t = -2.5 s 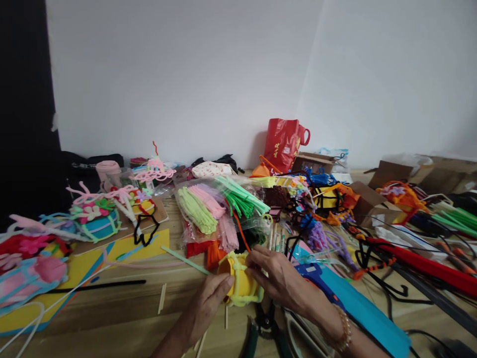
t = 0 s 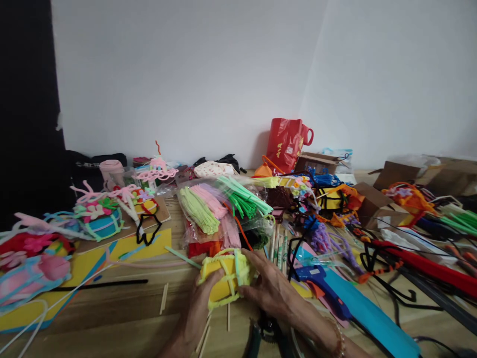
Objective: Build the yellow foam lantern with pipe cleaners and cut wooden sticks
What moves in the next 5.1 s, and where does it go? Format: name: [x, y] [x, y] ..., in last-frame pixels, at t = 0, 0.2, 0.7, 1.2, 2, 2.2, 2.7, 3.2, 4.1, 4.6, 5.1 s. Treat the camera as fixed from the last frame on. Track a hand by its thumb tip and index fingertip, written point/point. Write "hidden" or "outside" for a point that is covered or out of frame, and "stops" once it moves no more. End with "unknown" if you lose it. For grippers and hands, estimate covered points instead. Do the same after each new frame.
blue hot glue gun: [317, 277] [317, 277] [317, 277] [317, 277] [317, 277] [317, 277] [317, 277] [317, 277] [317, 277] [319, 278] [358, 253]
grey-handled scissors: [297, 338] [297, 338] [297, 338] [297, 338] [297, 338] [297, 338] [297, 338] [297, 338] [284, 316] [292, 342] [292, 342]
left hand: [223, 268]/[224, 261] [226, 269]/[227, 262] [235, 279]/[234, 261] [235, 278]/[229, 264] [234, 273]/[228, 269] [236, 279]/[231, 273] [230, 279]/[228, 281] [229, 274]/[223, 273] [228, 271]/[220, 268] stops
right hand: [245, 291]/[239, 251] [244, 288]/[241, 251] [244, 288]/[240, 254] [246, 283]/[242, 259] [248, 283]/[244, 258] [246, 287]/[241, 256] [245, 287]/[240, 254] [280, 266]/[284, 274] [293, 337]/[276, 317] [326, 293]/[328, 284] [365, 278]/[365, 264]

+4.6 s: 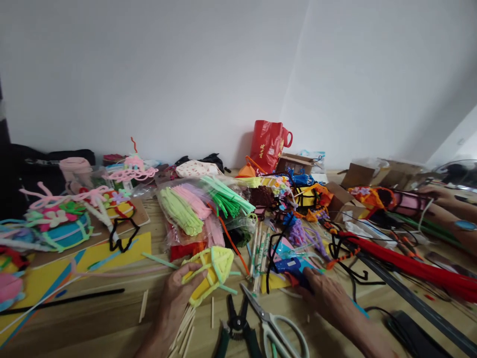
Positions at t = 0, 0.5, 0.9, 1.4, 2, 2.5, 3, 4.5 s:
blue hot glue gun: [295, 270] [324, 245] [272, 222] [251, 226] [253, 225] [252, 228] [251, 230] [234, 253]
right hand: [301, 282]/[303, 274] [331, 265]/[331, 254] [281, 233]/[276, 233] [262, 249]/[256, 228] [265, 247]/[259, 239] [266, 246]/[257, 241] [257, 257]/[255, 237] [221, 307]/[226, 287]

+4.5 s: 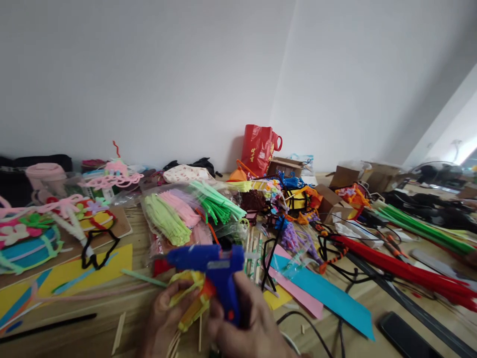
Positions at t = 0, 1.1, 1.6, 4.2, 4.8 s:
yellow foam lantern with pipe cleaner frame: [189, 296] [199, 286] [196, 290] [173, 297] [173, 297]
blue hot glue gun: [216, 271] [237, 263] [236, 262] [212, 272] [208, 267]
left hand: [198, 286]/[191, 284] [203, 291]/[194, 272] [187, 281]/[177, 259] [226, 312]/[225, 293] [226, 309]/[226, 292]
right hand: [203, 335]/[211, 308] [234, 292]/[232, 288] [231, 293]/[234, 290] [226, 293]/[216, 273] [227, 314]/[207, 294]

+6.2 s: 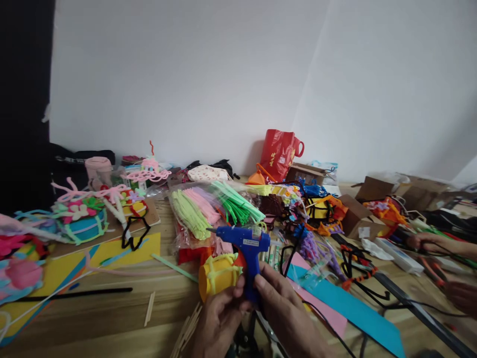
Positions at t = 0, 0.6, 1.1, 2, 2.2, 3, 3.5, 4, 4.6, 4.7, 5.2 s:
blue hot glue gun: [248, 246] [263, 234] [266, 239] [265, 243] [266, 243] [258, 242] [256, 243] [260, 239] [272, 248] [268, 252] [274, 255]
right hand: [256, 280]/[245, 268] [270, 256]/[265, 253] [271, 255]/[268, 258] [258, 264]/[261, 265] [255, 265]/[258, 260] [254, 262]/[252, 260] [255, 262]/[250, 261] [264, 250]/[254, 253] [267, 257]/[274, 262] [265, 261]/[271, 266] [275, 262]/[275, 260]

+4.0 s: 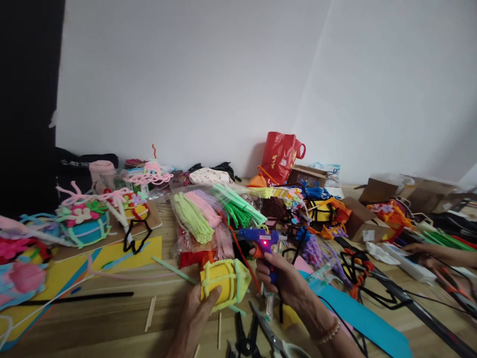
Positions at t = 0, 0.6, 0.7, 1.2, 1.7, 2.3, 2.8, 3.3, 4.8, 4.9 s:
yellow foam lantern with pipe cleaner frame: [225, 282] [225, 282] [225, 282] [223, 283] [225, 283] [223, 285] [224, 287] [223, 286] [217, 288] [217, 288]
blue hot glue gun: [262, 243] [274, 252] [270, 256] [276, 258] [276, 265] [280, 271] stops
left hand: [224, 285]/[223, 278] [223, 285]/[222, 280] [222, 285]/[222, 278] [222, 284]/[222, 277] [223, 285]/[223, 280] [222, 287]/[221, 282] [220, 286]/[224, 278] [206, 281]/[215, 277] [216, 282]/[213, 264] [216, 283]/[215, 265]
right hand: [266, 254]/[256, 257] [269, 261]/[276, 266] [267, 265]/[273, 270] [278, 266]/[278, 264] [280, 270]/[292, 274] [244, 289]/[239, 262] [239, 296]/[237, 265] [241, 294]/[237, 267] [238, 299]/[234, 267] [238, 299]/[235, 268]

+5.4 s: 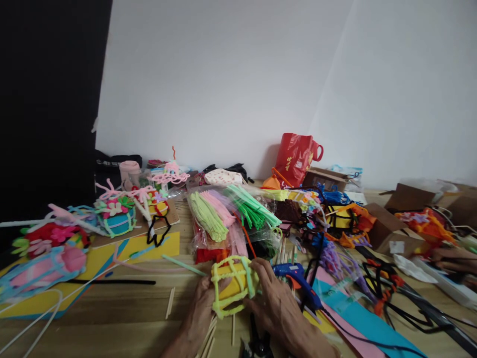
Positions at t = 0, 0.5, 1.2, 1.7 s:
left hand: [236, 280]/[237, 273] [234, 279]/[235, 278] [228, 276]/[228, 269] unknown
right hand: [252, 299]/[248, 270] [253, 300]/[247, 269] [248, 306]/[249, 275] [257, 280]/[255, 281]

